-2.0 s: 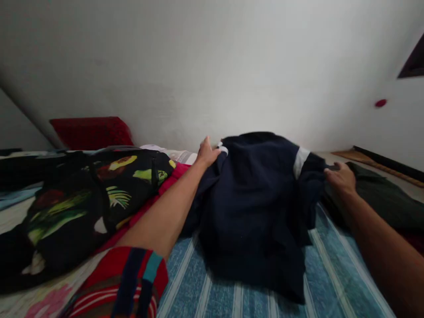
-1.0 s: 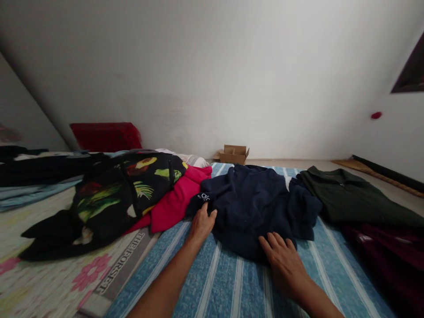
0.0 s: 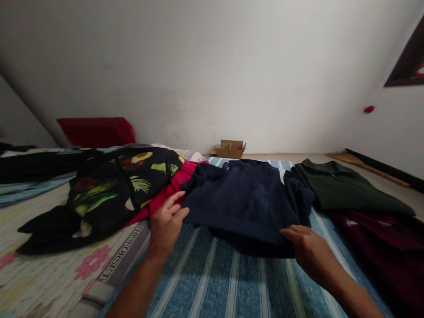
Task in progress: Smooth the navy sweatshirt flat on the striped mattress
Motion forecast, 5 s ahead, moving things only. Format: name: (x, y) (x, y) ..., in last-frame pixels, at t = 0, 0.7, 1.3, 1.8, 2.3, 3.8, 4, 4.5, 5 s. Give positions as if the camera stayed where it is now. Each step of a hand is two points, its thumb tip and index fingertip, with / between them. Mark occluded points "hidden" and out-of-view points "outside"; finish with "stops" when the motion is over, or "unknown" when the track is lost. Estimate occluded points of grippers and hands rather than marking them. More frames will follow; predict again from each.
navy sweatshirt with white shoulder patches: (248, 201) (249, 210) (250, 216) (250, 226) (250, 227) (248, 223) stops
left hand: (192, 208)/(188, 194) (190, 252)/(193, 224) (167, 259)/(181, 233) (156, 286)/(177, 252) unknown
right hand: (296, 241)/(277, 240) (305, 265)/(299, 241) (342, 285)/(318, 266) (353, 313)/(325, 299) outside/(324, 307) (254, 257)/(252, 263) (256, 254)/(255, 263) outside outside

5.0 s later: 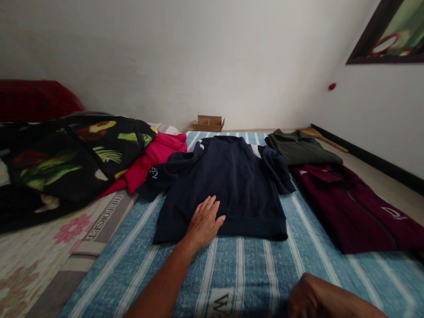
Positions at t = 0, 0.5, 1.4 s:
right hand: (296, 317)/outside (262, 229)/(260, 234) (286, 278)/(280, 289)

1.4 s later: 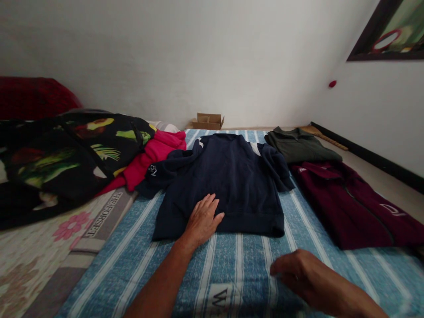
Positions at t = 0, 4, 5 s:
navy sweatshirt with white shoulder patches: (222, 178) (231, 188) (226, 185)
left hand: (221, 214)/(220, 201) (204, 144)/(204, 144) (212, 143)/(213, 146)

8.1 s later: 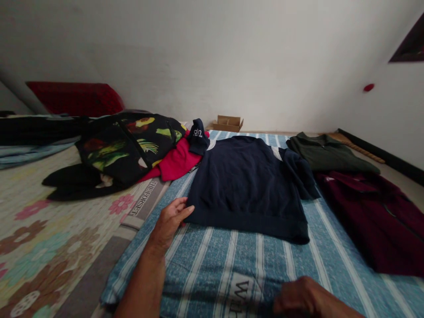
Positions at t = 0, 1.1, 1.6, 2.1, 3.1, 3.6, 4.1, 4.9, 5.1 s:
navy sweatshirt with white shoulder patches: (246, 181) (248, 181) (244, 182) (239, 182) (237, 181) stops
left hand: (195, 207)/(191, 199) (191, 215)/(190, 193) (184, 221)/(190, 208) unknown
right hand: outside (250, 232)/(247, 235) (252, 238)/(250, 245) (250, 237)/(247, 241) (293, 215)/(297, 216) (298, 218)/(294, 218) (299, 215)/(295, 213) (304, 220)/(297, 219) (305, 219)/(298, 218)

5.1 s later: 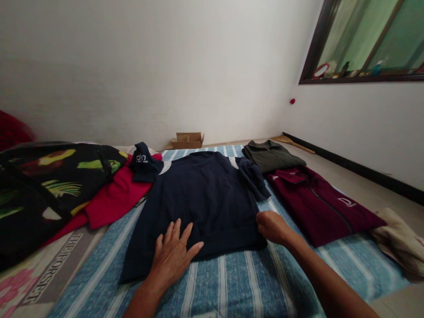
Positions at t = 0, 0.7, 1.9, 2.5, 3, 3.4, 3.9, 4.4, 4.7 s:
left hand: (199, 242)/(191, 225) (199, 242)/(189, 225) (259, 239)/(263, 237) (271, 249)/(271, 247) (265, 237)/(258, 222) (276, 249)/(263, 221) (281, 254)/(269, 220) (279, 259)/(268, 228) (216, 220)/(215, 211)
right hand: (264, 225)/(260, 227) (266, 229)/(262, 229) (250, 210)/(258, 214) (261, 214)/(262, 217) (258, 212)/(260, 213) (261, 212)/(259, 205) (255, 213)/(254, 207) (241, 204)/(241, 196) (242, 206)/(240, 198)

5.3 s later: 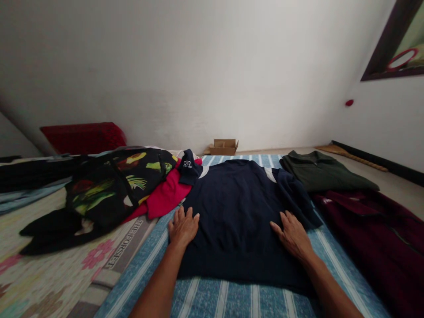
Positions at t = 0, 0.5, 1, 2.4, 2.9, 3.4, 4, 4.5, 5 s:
left hand: (197, 214)/(190, 208) (193, 210)/(183, 208) (226, 194)/(222, 189) (249, 172)/(242, 170) unknown

